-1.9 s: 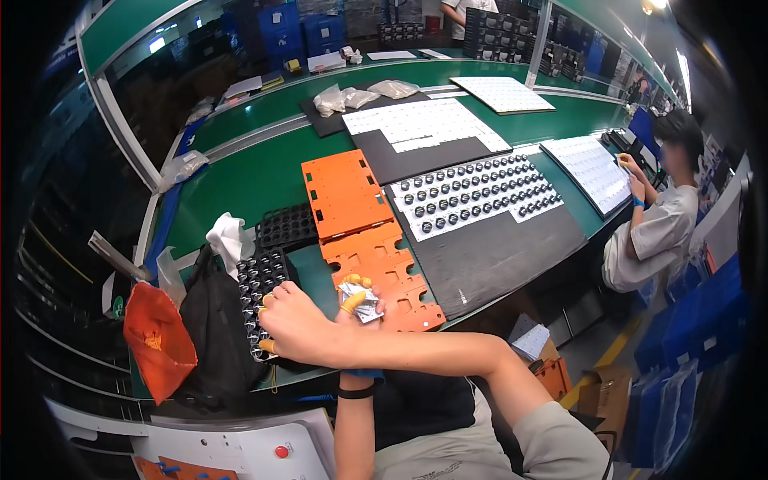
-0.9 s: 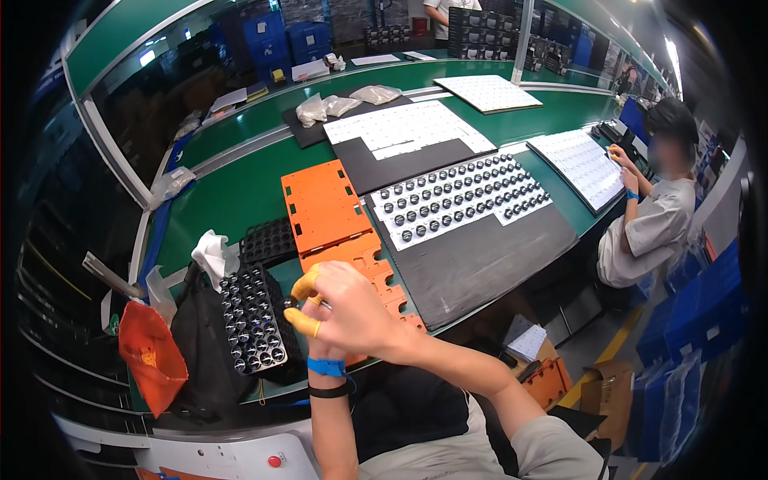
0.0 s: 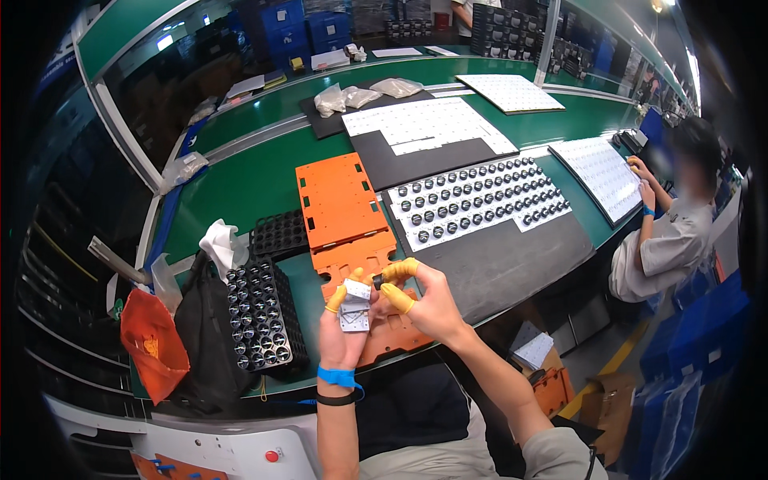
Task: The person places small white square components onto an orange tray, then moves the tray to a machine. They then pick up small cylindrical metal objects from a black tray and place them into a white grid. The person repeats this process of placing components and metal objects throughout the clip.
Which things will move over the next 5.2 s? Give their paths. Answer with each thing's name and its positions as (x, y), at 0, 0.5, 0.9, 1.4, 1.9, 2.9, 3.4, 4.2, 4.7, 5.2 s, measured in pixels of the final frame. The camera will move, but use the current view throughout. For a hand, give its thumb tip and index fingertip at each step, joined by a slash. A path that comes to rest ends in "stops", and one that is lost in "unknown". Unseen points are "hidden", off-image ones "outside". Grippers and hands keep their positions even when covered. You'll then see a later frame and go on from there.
stack of small white square boards: (354, 318) (353, 331) (354, 342) (344, 317) (359, 311) (349, 348) (355, 371) (322, 371) (336, 376) (332, 375)
small white square board: (356, 293) (358, 315) (359, 324) (369, 321) (387, 288) (380, 255) (388, 257) stops
small black cylindrical lens: (378, 281) (365, 311) (364, 321) (376, 318) (380, 286) hidden hidden hidden hidden hidden
small black cylindrical lens: hidden hidden hidden hidden hidden hidden (268, 329) (304, 331) (334, 341) (337, 345)
left hand: (337, 286)/(358, 272) (345, 303)/(364, 290) (347, 310)/(370, 307) (361, 302)/(363, 289) (377, 298)/(368, 281) (341, 339)/(356, 308) (329, 347)/(352, 333) (288, 351)/(318, 327) (309, 359)/(327, 323) (322, 364)/(322, 326)
right hand: (387, 289)/(386, 277) (380, 320)/(370, 298) (377, 329)/(367, 309) (382, 327)/(373, 301) (389, 287)/(393, 277) (372, 258)/(382, 239) (264, 340)/(273, 322) (314, 341)/(304, 321) (346, 350)/(334, 328) (349, 350)/(342, 330)

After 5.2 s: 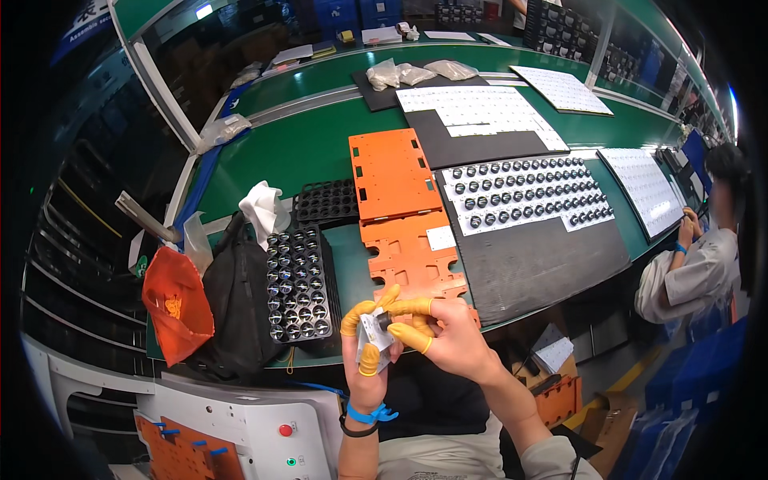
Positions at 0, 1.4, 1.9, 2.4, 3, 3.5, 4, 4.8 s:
stack of small white square boards: (376, 354) (385, 353) (390, 360) (392, 361) (416, 345) (383, 330) (379, 329) (369, 362)
small white square board: (376, 331) (391, 329) (396, 332) (397, 333) (463, 295) (460, 260) (453, 271) (448, 267)
small black cylindrical lens: (384, 323) (396, 321) (402, 323) (406, 329) hidden hidden hidden hidden
left hand: (368, 342)/(370, 302) (377, 336)/(394, 304) (354, 320)/(411, 314) (360, 314)/(414, 317) (394, 313)/(440, 321) (356, 307)/(398, 303) (358, 305)/(394, 303) (360, 351)/(381, 332)
right hand: (396, 329)/(390, 308) (400, 332)/(398, 308) (426, 341)/(400, 312) (426, 343)/(408, 326) (462, 293)/(459, 282) (464, 254)/(472, 270) (454, 267)/(478, 279) (307, 293)/(315, 277)

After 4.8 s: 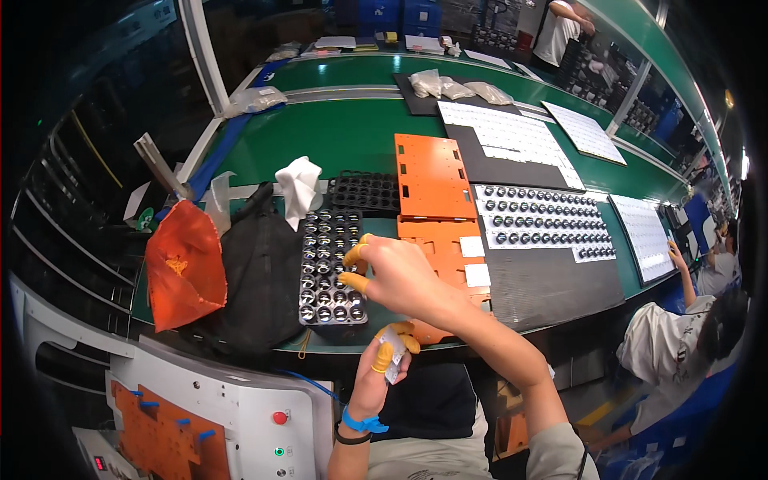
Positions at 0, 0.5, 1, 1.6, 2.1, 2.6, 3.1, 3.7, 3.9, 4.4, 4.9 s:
stack of small white square boards: (392, 355) (373, 362) (369, 360) (393, 354) (399, 359) (405, 358) (405, 340) (430, 322) (426, 319) (424, 324) (416, 342)
small white square board: hidden (381, 356) (391, 353) (414, 339) (427, 348) (428, 344) (426, 323) (492, 301) (481, 308) (477, 310) (479, 304)
small black cylindrical lens: hidden hidden (402, 333) (426, 338) (435, 346) (436, 343) (435, 325) hidden hidden hidden hidden
left hand: (388, 342)/(407, 327) (384, 364)/(383, 331) (393, 371)/(382, 323) (428, 357)/(410, 316) (444, 361)/(428, 326) (440, 355)/(427, 324) (442, 333)/(420, 309) (455, 317)/(443, 293) (448, 311)/(439, 288) (447, 312)/(439, 285) (427, 340)/(427, 299)
right hand: (345, 276)/(353, 262) (328, 272)/(344, 263) (411, 339)/(400, 324) (434, 350)/(427, 324) (448, 357)/(441, 339) (446, 351)/(444, 338) (448, 354)/(444, 330) (495, 304)/(499, 298) (487, 307)/(488, 312) (479, 310)/(496, 323) (484, 307)/(500, 313)

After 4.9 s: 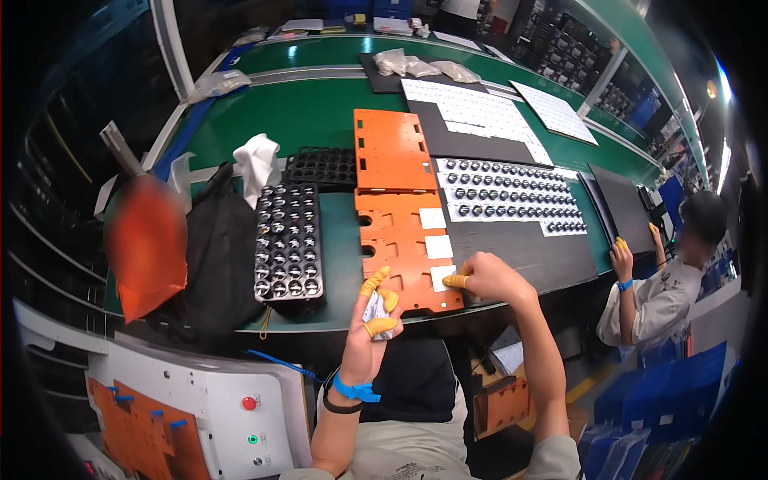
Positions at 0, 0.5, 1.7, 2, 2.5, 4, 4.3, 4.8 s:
stack of small white square boards: (377, 317) (359, 331) (351, 341) (357, 340) (369, 337) (379, 347) (390, 348) (370, 334)
small white square board: hidden hidden (352, 317) (363, 318) (377, 314) (387, 320) (400, 323) (400, 320)
small black cylindrical lens: hidden hidden (360, 310) (372, 310) (382, 314) (389, 315) (396, 314) (397, 315)
left hand: (387, 315)/(387, 272) (352, 318)/(366, 296) (332, 314)/(366, 307) (345, 317)/(372, 309) (366, 314)/(380, 300) (359, 314)/(386, 305) (367, 319)/(397, 310) (405, 323)/(393, 308)
right hand: (449, 282)/(467, 287) (344, 248)/(357, 242) (371, 317)/(358, 295) (380, 319)/(366, 298) (390, 321)/(383, 299) (393, 338)/(388, 304) (395, 325)/(395, 298) (397, 334)/(389, 298)

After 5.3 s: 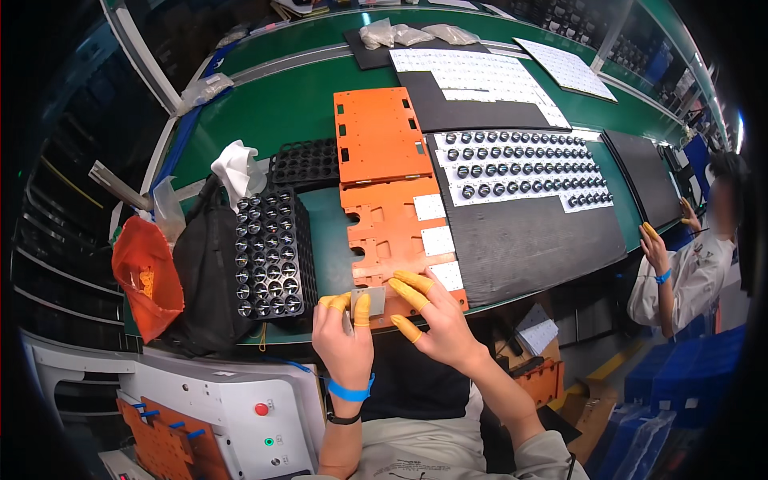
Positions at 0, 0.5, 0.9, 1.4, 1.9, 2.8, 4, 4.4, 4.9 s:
stack of small white square boards: hidden hidden hidden hidden hidden hidden (320, 368) (336, 371) (343, 374)
left hand: (364, 300)/(352, 298) (359, 295)/(353, 299) (360, 292)/(350, 299) (359, 292)/(350, 295) (354, 307)/(347, 289) (362, 300)/(357, 297) (348, 361)/(323, 327) (354, 388)/(332, 328) (358, 391)/(341, 334)
right hand: (396, 320)/(397, 283) (397, 319)/(396, 289) (401, 316)/(397, 290) (402, 310)/(400, 288) (397, 318)/(390, 293) (394, 322)/(382, 310) (350, 275)/(334, 266) (272, 229)/(279, 216) (267, 230)/(281, 212)

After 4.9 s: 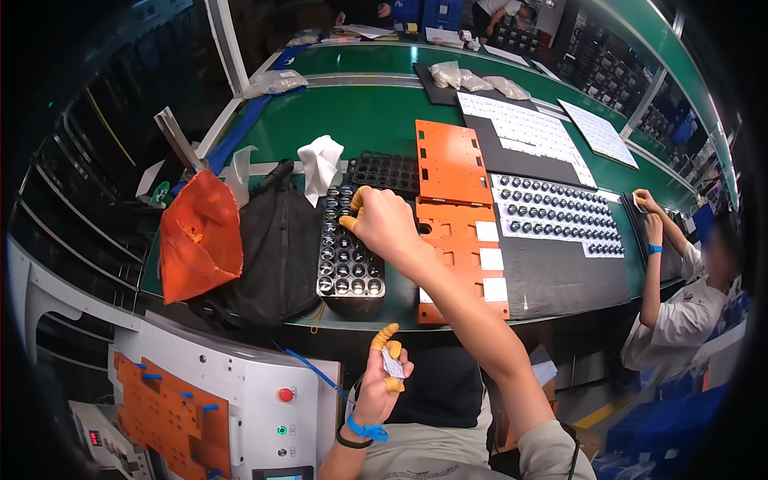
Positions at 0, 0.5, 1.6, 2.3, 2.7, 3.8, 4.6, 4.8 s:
stack of small white square boards: (392, 365) (395, 365) (402, 347) (403, 344) (402, 341) hidden hidden hidden
small white square board: hidden hidden (419, 338) (423, 338) (417, 326) (433, 281) (415, 258) (416, 258)
small black cylindrical lens: hidden (357, 212) (426, 340) (431, 339) (422, 330) hidden hidden hidden
left hand: (406, 381)/(395, 327) (392, 359)/(406, 326) (448, 356)/(416, 308) (448, 353)/(425, 307) (437, 340)/(417, 306) (431, 273)/(415, 280) (405, 261)/(393, 261) (409, 260)/(395, 264)
right hand: (345, 221)/(360, 209) (352, 222)/(367, 211) (436, 351)/(426, 323) (444, 345)/(432, 325) (438, 350)/(431, 317) (462, 319)/(470, 289) (445, 335)/(450, 307) (445, 335)/(449, 308)

